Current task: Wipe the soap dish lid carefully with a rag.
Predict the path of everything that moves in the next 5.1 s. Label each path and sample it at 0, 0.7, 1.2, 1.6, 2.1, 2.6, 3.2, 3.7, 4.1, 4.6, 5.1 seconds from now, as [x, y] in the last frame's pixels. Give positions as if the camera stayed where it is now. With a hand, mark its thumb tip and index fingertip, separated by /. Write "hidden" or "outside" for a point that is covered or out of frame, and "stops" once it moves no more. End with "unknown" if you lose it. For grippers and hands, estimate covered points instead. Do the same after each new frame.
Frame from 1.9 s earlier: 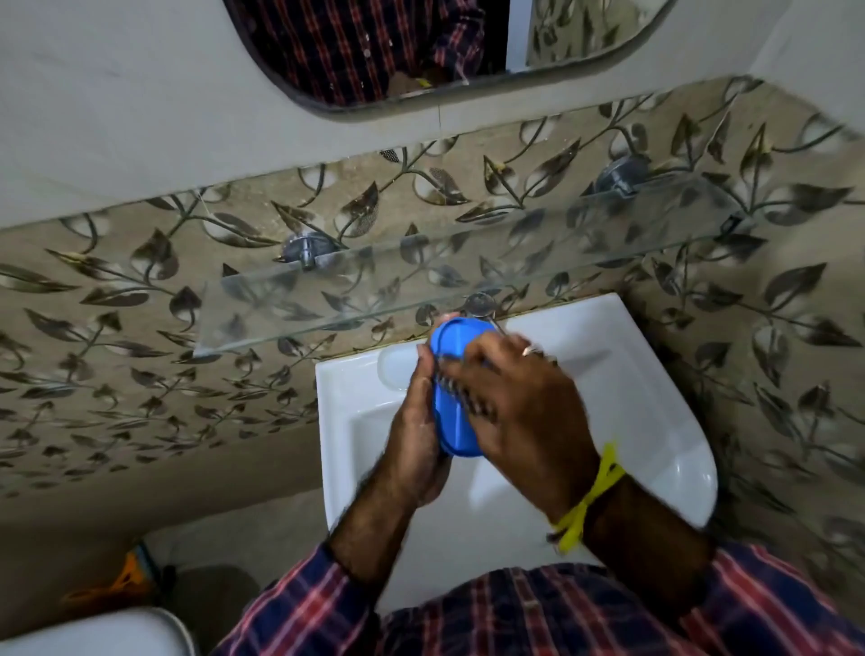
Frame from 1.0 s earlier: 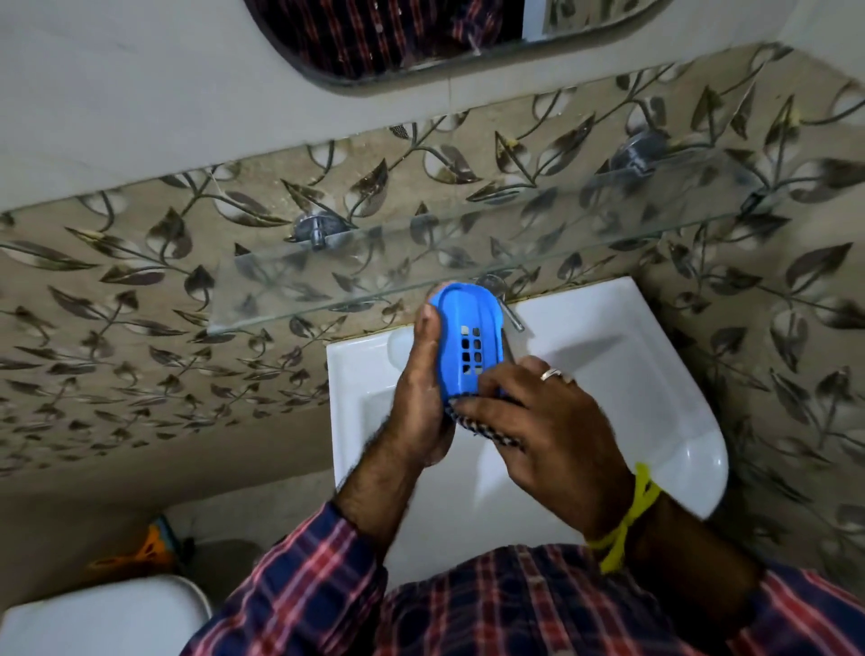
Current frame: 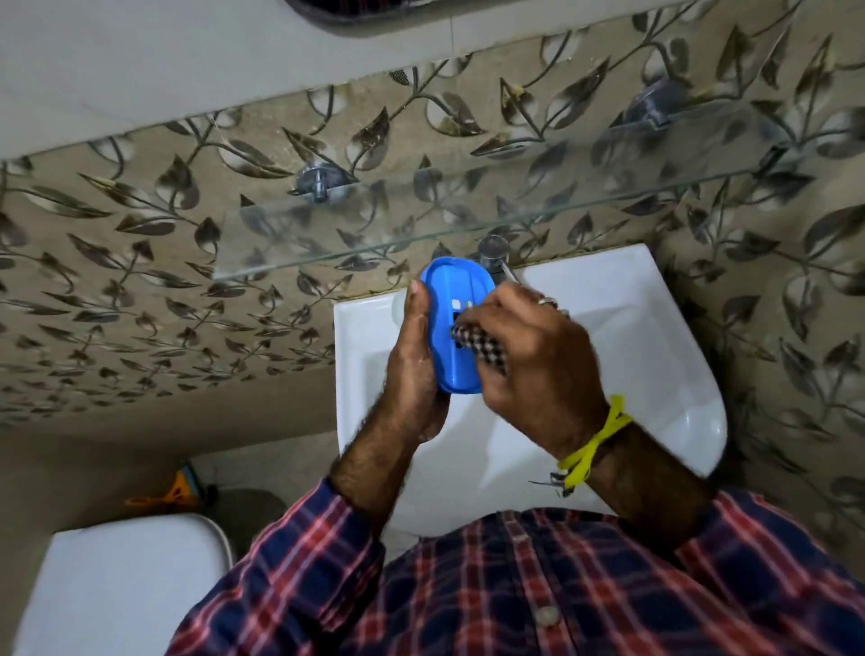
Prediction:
blue slotted soap dish tray: [458, 325] [471, 349] [466, 350] [461, 347] [440, 331] [446, 314] [440, 315] [477, 342] [469, 338] [455, 322] [458, 317]
black and white checkered rag: [481, 345] [492, 327] [472, 326] [496, 315] [479, 361] [491, 348] [477, 380] [507, 301] [496, 308] [479, 391] [519, 366]
left hand: [418, 289]/[480, 297] [434, 306]/[489, 303] [435, 306]/[479, 297] [453, 321]/[460, 289] [431, 310]/[437, 277] [439, 290]/[442, 261] [427, 266]/[439, 271] [457, 300]/[479, 284] [430, 287]/[481, 275] [435, 259]/[460, 281] [458, 293]/[454, 279]
right hand: [486, 343]/[466, 323] [489, 328]/[488, 310] [477, 323]/[462, 301] [493, 319]/[492, 300] [484, 354]/[475, 346] [502, 351]/[489, 339] [488, 372]/[461, 371] [499, 310]/[508, 297] [477, 297]/[473, 281] [479, 366]/[453, 368] [503, 305]/[502, 300]

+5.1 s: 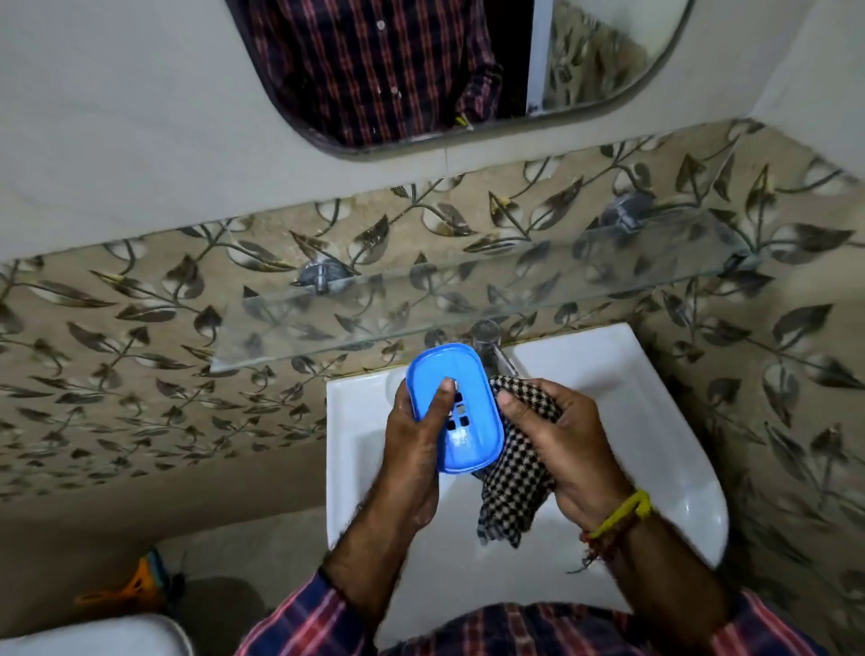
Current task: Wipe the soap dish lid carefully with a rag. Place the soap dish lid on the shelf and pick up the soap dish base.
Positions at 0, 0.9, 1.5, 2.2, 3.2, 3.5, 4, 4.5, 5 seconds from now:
blue slotted soap dish tray: [456, 407] [459, 438] [463, 453] [440, 441] [411, 289] [418, 294] stops
white soap dish cover with cartoon print: [396, 384] [396, 384] [396, 384] [396, 384] [396, 384] [396, 384] [396, 384] [406, 388] [422, 434]
black and white checkered rag: [518, 460] [546, 455] [478, 419] [461, 481] [543, 433] [533, 435] [536, 457] stops
left hand: [455, 385]/[451, 367] [429, 385]/[464, 394] [418, 400]/[486, 406] [393, 383]/[464, 394] [427, 286]/[362, 274] [434, 293]/[359, 282] [395, 404]/[380, 404] [405, 392]/[400, 408] [419, 432]/[419, 412]
right hand: [499, 396]/[498, 391] [528, 394]/[530, 386] [470, 416]/[463, 391] [475, 479]/[440, 478] [523, 375]/[528, 364] [513, 378]/[518, 368] [518, 401]/[524, 392] [528, 407]/[534, 396] [519, 411]/[528, 400]

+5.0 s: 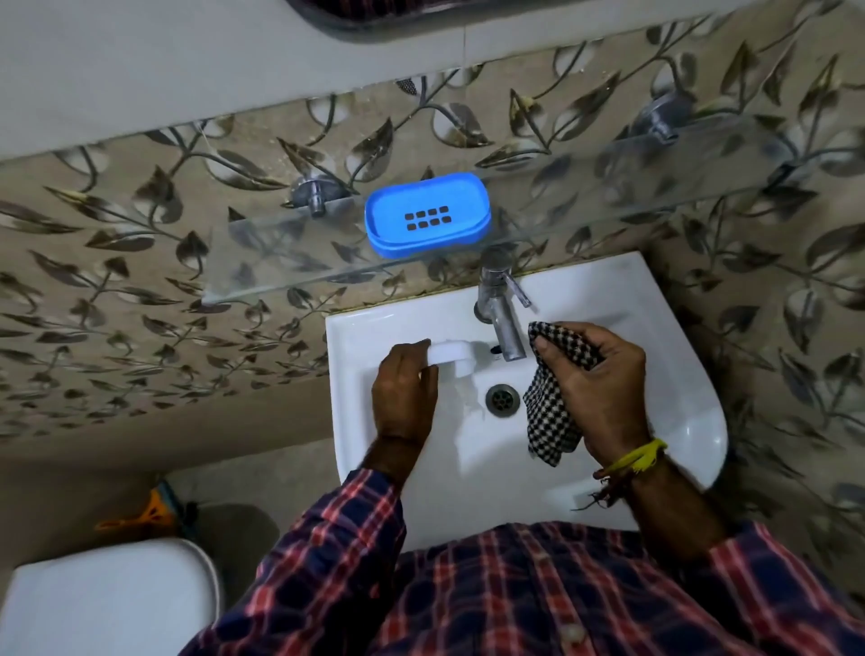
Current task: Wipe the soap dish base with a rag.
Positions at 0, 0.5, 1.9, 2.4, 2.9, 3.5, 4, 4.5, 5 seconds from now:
white soap dish cover with cartoon print: [447, 363] [615, 392] [533, 376] [532, 382] [528, 394] [547, 405] [551, 365] [574, 334] [609, 378]
black and white checkered rag: [554, 392] [544, 398] [513, 407] [509, 433] [497, 436] [497, 437] [498, 423] [493, 401] [524, 421]
left hand: [426, 366]/[425, 346] [529, 359]/[501, 341] [465, 321]/[490, 313] [448, 315]/[502, 327] [440, 302]/[473, 328] [442, 335]/[472, 336] [455, 317]/[485, 313] [467, 305]/[473, 308] [507, 355]/[486, 309]
right hand: [536, 341]/[545, 330] [508, 348]/[516, 338] [480, 359]/[472, 356] [467, 393]/[457, 402] [478, 429]/[474, 423] [465, 402]/[450, 379] [466, 380]/[454, 356] [472, 404]/[464, 394] [489, 361]/[490, 369]

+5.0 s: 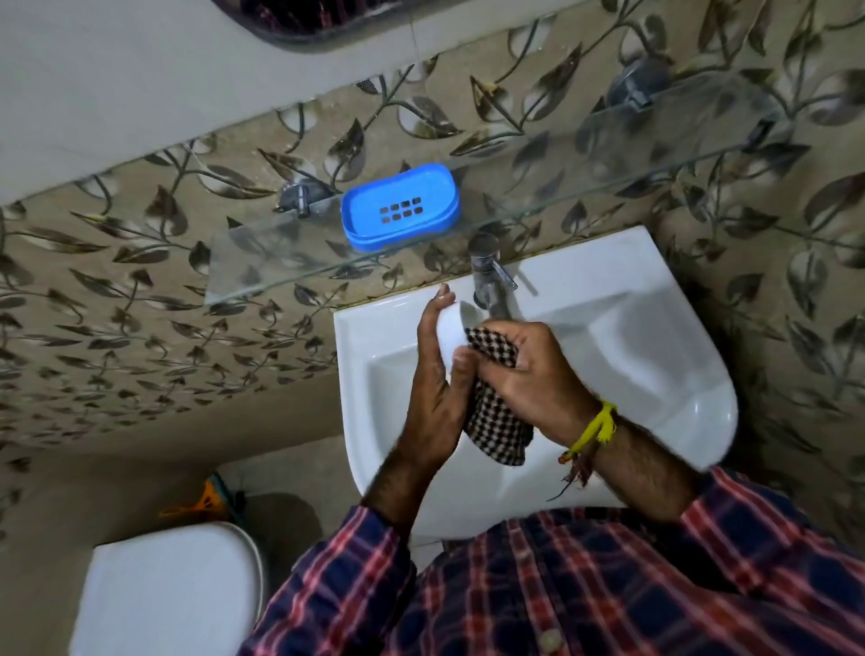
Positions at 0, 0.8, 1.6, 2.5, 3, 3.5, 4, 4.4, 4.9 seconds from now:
white soap dish cover with cartoon print: [454, 339] [451, 385] [454, 368] [452, 359] [444, 363] [444, 364] [435, 374] [440, 354] [432, 380]
black and white checkered rag: [496, 399] [453, 363] [464, 409] [458, 332] [520, 316] [464, 353] [450, 363] [453, 340] [430, 369]
left hand: [472, 335]/[458, 293] [428, 325]/[480, 346] [427, 299]/[467, 325] [421, 290]/[467, 316] [444, 336]/[452, 310] [442, 371]/[401, 302] [425, 369]/[382, 296] [438, 339]/[431, 341] [415, 360]/[421, 360]
right hand: [458, 343]/[465, 351] [441, 358]/[433, 356] [487, 414]/[463, 419] [455, 337]/[457, 332] [507, 303]/[499, 273] [479, 348]/[447, 327] [459, 357]/[426, 326] [461, 325]/[441, 303] [443, 342]/[418, 330]

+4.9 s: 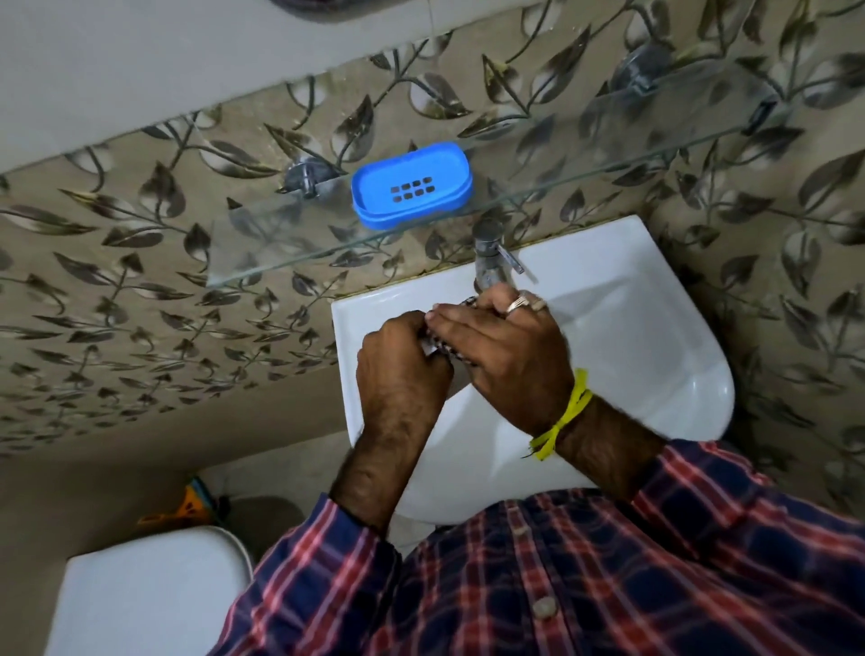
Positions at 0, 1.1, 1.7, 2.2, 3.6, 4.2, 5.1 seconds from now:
white soap dish cover with cartoon print: [447, 360] [447, 332] [442, 325] [453, 311] [443, 328] stops
black and white checkered rag: [449, 346] [477, 310] [475, 304] [517, 294] [459, 367] [492, 351] [482, 341]
left hand: [429, 340]/[436, 340] [438, 310]/[437, 299] [417, 304]/[422, 288] [476, 289]/[445, 315] [408, 284]/[476, 285] [398, 278]/[475, 282] [404, 273]/[480, 280]
right hand: [463, 318]/[435, 308] [482, 299]/[461, 270] [471, 302]/[465, 267] [520, 285]/[516, 259] [461, 355]/[435, 340] [495, 343]/[466, 327] [483, 337]/[459, 315]

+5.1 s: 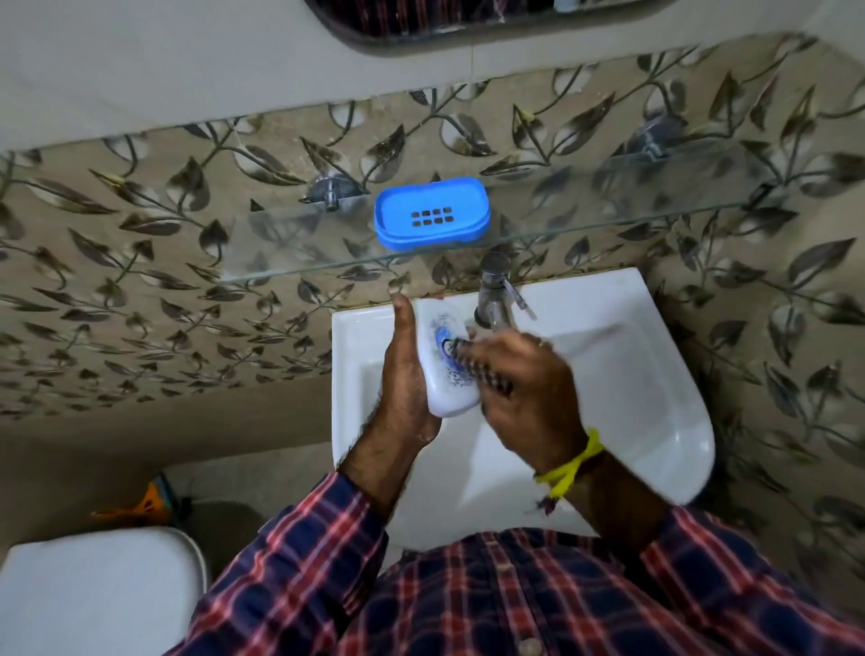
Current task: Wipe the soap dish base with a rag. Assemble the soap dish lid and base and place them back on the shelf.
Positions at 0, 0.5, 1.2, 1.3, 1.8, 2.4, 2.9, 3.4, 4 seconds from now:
white soap dish cover with cartoon print: [446, 354] [420, 340] [347, 416] [330, 423] [293, 401] [354, 384] [392, 387] [400, 391] [395, 396]
black and white checkered rag: [481, 369] [501, 460] [457, 400] [434, 390] [370, 321] [378, 321] stops
left hand: [415, 295]/[486, 311] [380, 295]/[412, 305] [306, 372]/[334, 376] [286, 377]/[316, 384] [247, 359]/[284, 364] [344, 345]/[352, 350] [384, 354]/[380, 354] [371, 355]/[387, 361] [345, 363]/[408, 359]
right hand: [482, 366]/[462, 342] [473, 433]/[461, 421] [484, 347]/[500, 359] [468, 347]/[477, 359] [396, 336]/[400, 342] [427, 354]/[427, 368] [480, 308]/[489, 306] [437, 254]/[456, 173] [438, 251]/[452, 181]

